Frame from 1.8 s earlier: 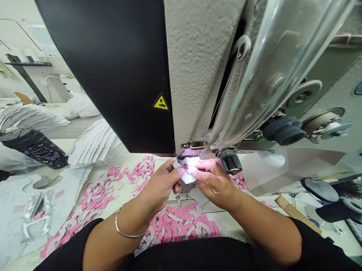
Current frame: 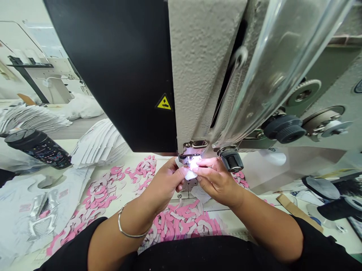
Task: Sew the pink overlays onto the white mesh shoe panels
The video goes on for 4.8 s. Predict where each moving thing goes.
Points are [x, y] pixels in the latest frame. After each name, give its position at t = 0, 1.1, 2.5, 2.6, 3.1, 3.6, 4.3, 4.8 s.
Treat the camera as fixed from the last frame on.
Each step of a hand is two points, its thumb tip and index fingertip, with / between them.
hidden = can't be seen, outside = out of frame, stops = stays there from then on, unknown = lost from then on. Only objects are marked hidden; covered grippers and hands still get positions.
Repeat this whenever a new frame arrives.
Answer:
white mesh shoe panel: [191, 172] [230, 176] [201, 170] [205, 168] [211, 168] stops
left hand: [190, 166]/[188, 168] [188, 156]/[180, 170] [190, 171]/[183, 173] [189, 168]/[182, 170] [179, 203]/[175, 204] [170, 228]/[169, 214] [165, 219]/[165, 206] [173, 227]/[167, 206]
right hand: [199, 175]/[190, 172] [194, 184]/[191, 169] [225, 183]/[219, 177] [230, 195]/[223, 192] [205, 205]/[200, 203] [201, 203]/[198, 201] [211, 199]/[211, 200] [210, 202]/[211, 203]

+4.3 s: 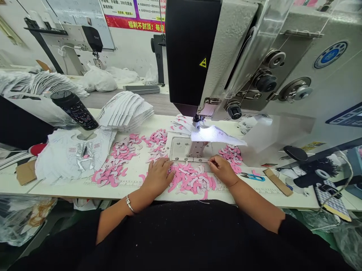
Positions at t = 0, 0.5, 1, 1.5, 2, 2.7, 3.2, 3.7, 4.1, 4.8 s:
white mesh shoe panel: [214, 135] [214, 135] [214, 135] [214, 135] [214, 135] [214, 135] [214, 135] [214, 135] [207, 136] [200, 141]
pink curved overlay: hidden hidden hidden hidden hidden hidden [190, 170] [194, 149] [194, 133] [198, 134]
left hand: [174, 171]/[173, 164] [179, 176]/[175, 164] [176, 174]/[176, 165] [181, 167]/[182, 166] [176, 173]/[179, 170] [180, 176]/[179, 175] [185, 169]/[187, 170] [199, 150]/[193, 157] [195, 128]/[191, 134] [196, 130]/[191, 132]
right hand: [210, 162]/[210, 164] [209, 164]/[209, 165] [209, 164]/[209, 166] [208, 165]/[208, 168] [195, 179]/[192, 179] [194, 179]/[188, 176] [197, 173]/[196, 175] [198, 157]/[197, 161] [212, 142]/[210, 131] [204, 145]/[203, 138]

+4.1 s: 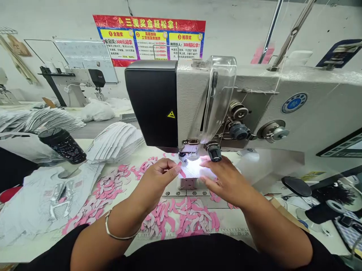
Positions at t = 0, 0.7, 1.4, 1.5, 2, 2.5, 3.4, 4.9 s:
white mesh shoe panel: [198, 169] [191, 175] [192, 173] [193, 173] [193, 173] [194, 174] [193, 173] [194, 170]
pink curved overlay: [181, 171] [186, 170] [185, 170] [185, 170] [186, 171] [188, 171] [189, 166] [188, 163]
left hand: [181, 166]/[178, 171] [183, 166]/[179, 167] [184, 167]/[179, 169] [185, 167]/[180, 169] [186, 167]/[182, 169] [189, 166]/[183, 165] stops
right hand: [202, 179]/[198, 167] [194, 181]/[192, 174] [197, 181]/[188, 174] [198, 181]/[188, 174] [201, 180]/[190, 176] [203, 182]/[191, 177] [204, 175]/[193, 172] [202, 176]/[190, 170]

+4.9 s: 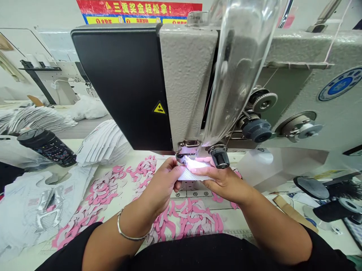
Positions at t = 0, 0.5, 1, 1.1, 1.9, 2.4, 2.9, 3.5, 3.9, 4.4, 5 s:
white mesh shoe panel: [194, 171] [195, 171] [194, 171] [194, 170] [194, 171] [194, 167] [193, 162] [205, 186] [204, 193] [202, 191] [207, 176]
pink curved overlay: hidden hidden hidden hidden hidden hidden hidden hidden [171, 164] [167, 173] [172, 172]
pink curved overlay: [187, 165] [188, 166] [187, 166] [186, 165] [187, 162] hidden hidden [185, 207] [185, 219] [186, 229] [188, 203]
left hand: [186, 166]/[182, 168] [188, 167]/[182, 172] [187, 167]/[183, 172] [187, 168]/[183, 172] [185, 165]/[182, 167] [185, 157]/[179, 168] [184, 158]/[181, 166] [163, 157]/[171, 163] [176, 171]/[170, 174] [162, 180]/[160, 188] [106, 199]/[109, 197]
right hand: [203, 179]/[190, 173] [204, 180]/[189, 173] [205, 180]/[189, 172] [204, 181]/[188, 172] [196, 181]/[189, 169] [197, 177]/[191, 167] [207, 174]/[191, 164] [217, 189]/[194, 184] [215, 198]/[198, 186] [211, 203]/[203, 184] [231, 195]/[229, 194]

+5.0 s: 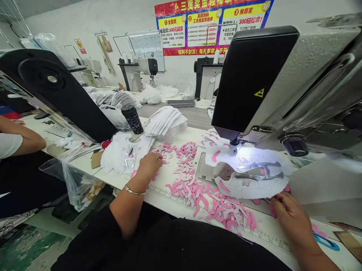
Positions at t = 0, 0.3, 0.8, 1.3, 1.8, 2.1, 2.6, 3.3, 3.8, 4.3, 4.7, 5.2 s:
white mesh shoe panel: [249, 172] [249, 172] [249, 172] [249, 172] [249, 172] [249, 172] [249, 172] [254, 174] [248, 183] [240, 185] stops
pink curved overlay: [223, 187] [223, 187] [223, 187] [223, 187] [223, 187] [223, 187] [223, 187] [227, 184] [234, 200] [227, 201] stops
pink curved overlay: hidden hidden hidden hidden hidden hidden [159, 153] [204, 151] [228, 153] [233, 160] stops
left hand: [161, 161]/[162, 160] [159, 159]/[160, 159] [158, 163]/[159, 162] [160, 162]/[161, 162] [161, 162]/[163, 160] [161, 161]/[163, 161] [160, 157]/[160, 158] [206, 149]/[199, 150] [230, 152]/[222, 153] [234, 156]/[227, 159] stops
right hand: [273, 198]/[269, 196] [274, 199]/[270, 197] [270, 198]/[267, 200] [268, 197]/[266, 201] [267, 198]/[265, 203] [266, 199]/[264, 204] [265, 200]/[262, 203] [297, 201]/[286, 196] [258, 176]/[249, 166] [243, 170]/[241, 162] [243, 171]/[241, 163] [244, 170]/[235, 162]

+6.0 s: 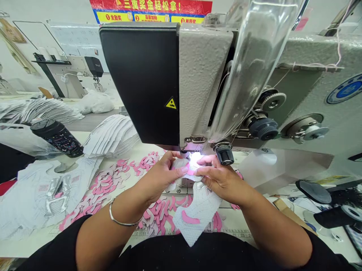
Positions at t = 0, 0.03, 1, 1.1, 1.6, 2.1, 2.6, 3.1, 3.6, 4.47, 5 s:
white mesh shoe panel: [203, 194] [202, 194] [202, 184] [202, 185] [203, 183] [205, 181] [205, 181] [206, 180] [203, 182] [195, 188] [195, 189]
pink curved overlay: [189, 219] [189, 219] [192, 203] [192, 203] [194, 201] [198, 203] [198, 203] [199, 202] [193, 202] hidden hidden
pink curved overlay: [189, 169] [189, 169] [192, 166] [192, 167] [192, 166] [192, 164] [192, 164] [192, 164] [191, 161] hidden hidden
left hand: [190, 167]/[184, 158] [190, 166]/[184, 158] [193, 162]/[189, 161] [193, 163]/[189, 161] [193, 163]/[190, 162] [193, 163]/[187, 162] [192, 164]/[189, 162] [193, 164]/[189, 160] [191, 164]/[191, 161] [183, 174]/[191, 166] [184, 172]/[192, 166]
right hand: [203, 176]/[194, 175] [203, 176]/[194, 174] [206, 171]/[199, 173] [206, 171]/[197, 172] [207, 171]/[197, 171] [205, 168]/[198, 168] [207, 168]/[198, 167] [208, 168]/[200, 168] [207, 167]/[196, 166] [201, 175]/[192, 167] [200, 175]/[194, 166]

